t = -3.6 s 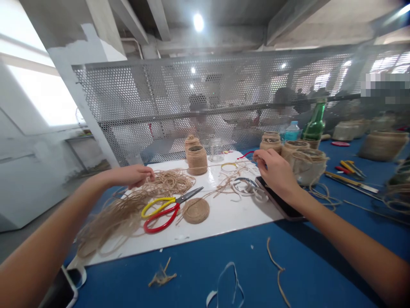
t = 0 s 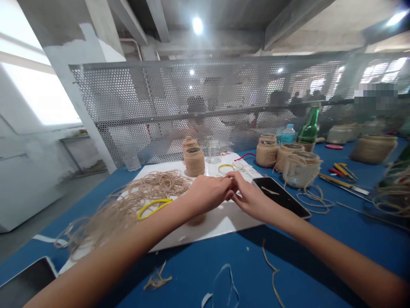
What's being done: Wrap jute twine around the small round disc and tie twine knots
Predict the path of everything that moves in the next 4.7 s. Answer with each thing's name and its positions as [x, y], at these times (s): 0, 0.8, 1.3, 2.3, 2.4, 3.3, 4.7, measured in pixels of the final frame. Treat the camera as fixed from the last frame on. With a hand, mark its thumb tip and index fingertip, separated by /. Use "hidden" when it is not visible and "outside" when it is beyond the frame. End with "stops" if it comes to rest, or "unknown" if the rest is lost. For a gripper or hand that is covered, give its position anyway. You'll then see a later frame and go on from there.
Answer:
small knotted jute twine ball with tail: hidden [232, 177] [224, 186] [222, 193] [223, 194] [222, 202] [223, 198]
left hand: [229, 190]/[224, 190] [219, 190]/[218, 192] [221, 196]/[221, 191] [220, 196]/[218, 195] [219, 200]/[218, 197] [220, 208]/[229, 203] [215, 209]/[212, 202]
right hand: [229, 193]/[225, 183] [237, 175]/[243, 164] [228, 198]/[226, 184] [228, 182]/[223, 198] [224, 187]/[223, 208] [225, 211]/[223, 214] [221, 203]/[225, 211]

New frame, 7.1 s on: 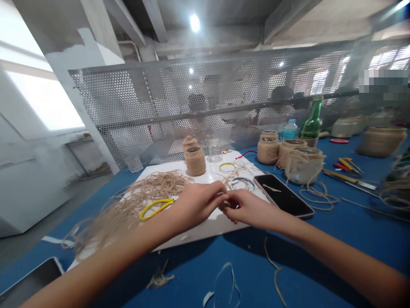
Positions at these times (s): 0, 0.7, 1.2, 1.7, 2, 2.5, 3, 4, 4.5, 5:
small knotted jute twine ball with tail: [225, 204] [219, 208] [218, 199] [218, 202] [221, 198] [222, 186] [218, 210] [222, 187] [222, 205] [214, 211]
left hand: [225, 198]/[222, 200] [222, 193]/[218, 200] [220, 184]/[211, 191] [222, 190]/[216, 200] [220, 191]/[216, 198] [217, 202]/[218, 206] [217, 201]/[211, 201] [214, 201]/[213, 206] [219, 205]/[214, 206] [219, 204]/[213, 209]
right hand: [229, 211]/[226, 214] [225, 213]/[221, 216] [220, 206]/[215, 201] [222, 208]/[218, 197] [222, 204]/[226, 195] [227, 191]/[227, 186] [220, 216]/[221, 212] [226, 194]/[225, 186] [220, 214]/[220, 211] [220, 219]/[213, 203]

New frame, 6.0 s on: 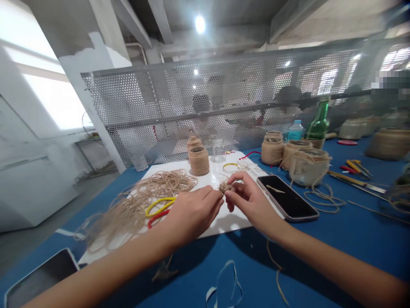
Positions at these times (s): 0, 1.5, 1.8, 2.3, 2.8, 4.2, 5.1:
small knotted jute twine ball with tail: [225, 187] [223, 199] [223, 194] [218, 200] [222, 196] [227, 193] [224, 191]
left hand: [220, 202]/[216, 204] [221, 195]/[217, 200] [216, 188]/[208, 201] [216, 191]/[212, 199] [212, 198]/[213, 191] [220, 194]/[221, 193] [220, 191]/[220, 192]
right hand: [228, 192]/[231, 185] [225, 197]/[217, 204] [227, 195]/[220, 195] [222, 202]/[217, 200] [224, 201]/[220, 198] [226, 200]/[228, 195] [230, 200]/[228, 192]

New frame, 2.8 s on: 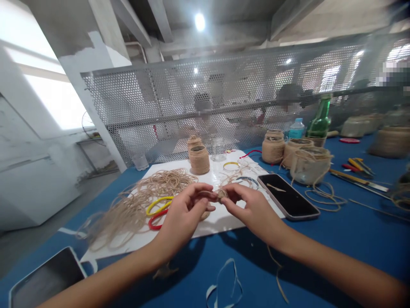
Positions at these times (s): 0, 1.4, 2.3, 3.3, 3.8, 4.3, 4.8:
left hand: [211, 197]/[213, 190] [220, 193]/[221, 192] [219, 190]/[219, 190] [222, 190]/[225, 196] [220, 190]/[223, 195] [219, 190]/[222, 193] [219, 191]/[221, 190]
right hand: [224, 200]/[220, 197] [226, 198]/[227, 194] [230, 199]/[227, 191] [228, 198]/[222, 188] [229, 198]/[223, 192] stops

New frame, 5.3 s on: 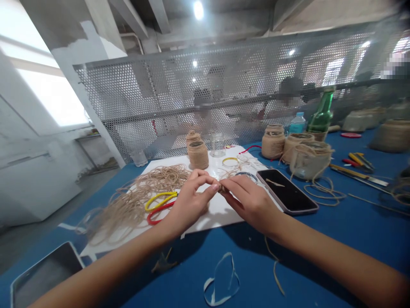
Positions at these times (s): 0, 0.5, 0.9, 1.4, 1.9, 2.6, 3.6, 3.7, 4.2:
right hand: [226, 193]/[220, 188] [224, 193]/[219, 188] [224, 193]/[220, 188] [223, 196]/[218, 190] [224, 192]/[221, 190] [226, 193]/[220, 189] [223, 186]/[219, 188] stops

